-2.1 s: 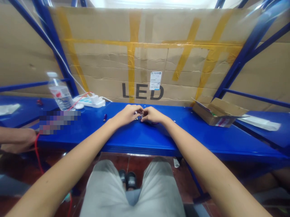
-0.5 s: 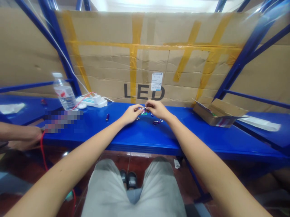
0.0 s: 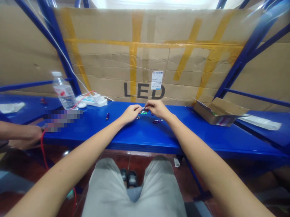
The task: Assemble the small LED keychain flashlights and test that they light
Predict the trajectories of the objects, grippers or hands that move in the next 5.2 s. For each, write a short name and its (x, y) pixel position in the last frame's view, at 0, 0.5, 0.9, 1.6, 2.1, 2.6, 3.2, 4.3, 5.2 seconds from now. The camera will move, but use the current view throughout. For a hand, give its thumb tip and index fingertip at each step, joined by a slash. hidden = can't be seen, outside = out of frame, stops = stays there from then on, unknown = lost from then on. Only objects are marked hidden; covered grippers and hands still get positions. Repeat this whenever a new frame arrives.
flashlight end cap with keychain clip: (146, 108) (146, 109) (146, 110) (147, 109) (148, 110) (161, 118) hidden hidden hidden
left hand: (143, 108)/(142, 112) (146, 110)/(143, 112) (146, 111)/(142, 112) (146, 110)/(143, 112) (144, 110)/(143, 113) (141, 107)/(141, 108) (141, 109)/(141, 110) (142, 114)/(145, 117) (131, 94)/(140, 101)
right hand: (147, 108)/(146, 109) (149, 109)/(146, 113) (147, 110)/(145, 113) (145, 110)/(147, 111) (144, 110)/(147, 112) (161, 119)/(164, 120) (154, 113)/(152, 114) (148, 116)/(145, 118) (144, 112)/(140, 111)

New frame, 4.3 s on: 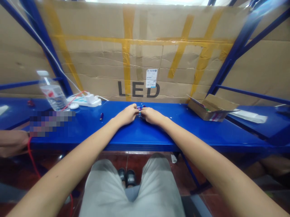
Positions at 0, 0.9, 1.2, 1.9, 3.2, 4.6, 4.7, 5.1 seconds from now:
left hand: (138, 113)/(141, 116) (125, 93)/(135, 100) (124, 94)/(135, 99) (120, 97)/(133, 101) stops
right hand: (144, 115)/(141, 117) (139, 111)/(136, 110) (139, 112)/(137, 112) (141, 111)/(138, 110) (142, 110)/(138, 110) (138, 112)/(136, 113) (138, 113)/(136, 114) (138, 116)/(138, 120)

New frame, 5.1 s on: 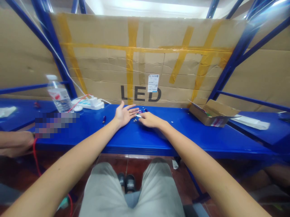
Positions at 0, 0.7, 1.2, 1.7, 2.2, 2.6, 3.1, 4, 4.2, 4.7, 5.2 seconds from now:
silver keychain flashlight: (139, 116) (139, 118) (140, 117) (141, 117) (141, 117) (140, 117) (139, 113) (132, 117) (132, 117) hidden hidden
purple keychain flashlight: (104, 119) (104, 119) (104, 119) (104, 119) (104, 119) (104, 119) (104, 119) hidden hidden (140, 112) (142, 116)
left hand: (123, 100)/(136, 104) (124, 101)/(136, 105) (123, 100)/(137, 105) (123, 100)/(137, 104) (123, 99)/(137, 104) (125, 99)/(137, 104) (138, 115)/(138, 114) (113, 109)/(109, 107) (118, 114)/(115, 113) (137, 115)/(137, 115) (133, 121)/(133, 121)
right hand: (140, 119)/(140, 123) (139, 120)/(142, 124) (140, 120)/(142, 124) (141, 120)/(140, 121) (141, 120)/(142, 123) (141, 120)/(142, 123) (141, 115)/(138, 112) (147, 109)/(145, 111) (150, 109)/(148, 111) (141, 115)/(142, 115) (141, 119)/(142, 118)

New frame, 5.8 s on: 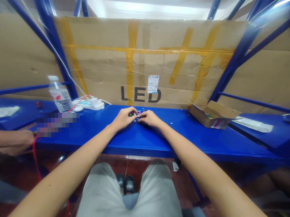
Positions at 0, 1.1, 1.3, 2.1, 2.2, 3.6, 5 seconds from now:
left hand: (137, 115)/(137, 114) (138, 119)/(139, 117) (138, 119)/(139, 118) (139, 114)/(139, 114) (139, 114)/(140, 114) (133, 120)/(135, 120) (136, 121)/(137, 122)
right hand: (139, 121)/(138, 121) (142, 117)/(137, 117) (144, 116)/(137, 117) (142, 114)/(140, 112) (142, 114)/(140, 112) (141, 123)/(141, 118) (142, 121)/(142, 117)

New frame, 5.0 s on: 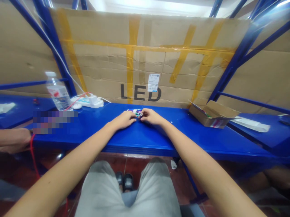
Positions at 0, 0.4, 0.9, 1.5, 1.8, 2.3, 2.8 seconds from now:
purple keychain flashlight: (141, 115) (141, 116) (141, 116) (140, 115) (140, 116) (132, 109) (135, 111)
flashlight end cap with keychain clip: hidden hidden hidden hidden hidden (154, 116) (147, 110)
left hand: (136, 120)/(137, 121) (133, 121)/(135, 122) (133, 120)/(138, 119) (140, 115)/(142, 116) (140, 115)/(140, 114) (136, 110)/(135, 106) (139, 113)/(139, 109)
right hand: (141, 120)/(141, 116) (141, 121)/(142, 116) (141, 121)/(142, 116) (141, 120)/(140, 116) (140, 120)/(140, 116) (154, 116)/(154, 116) (146, 111)/(147, 109)

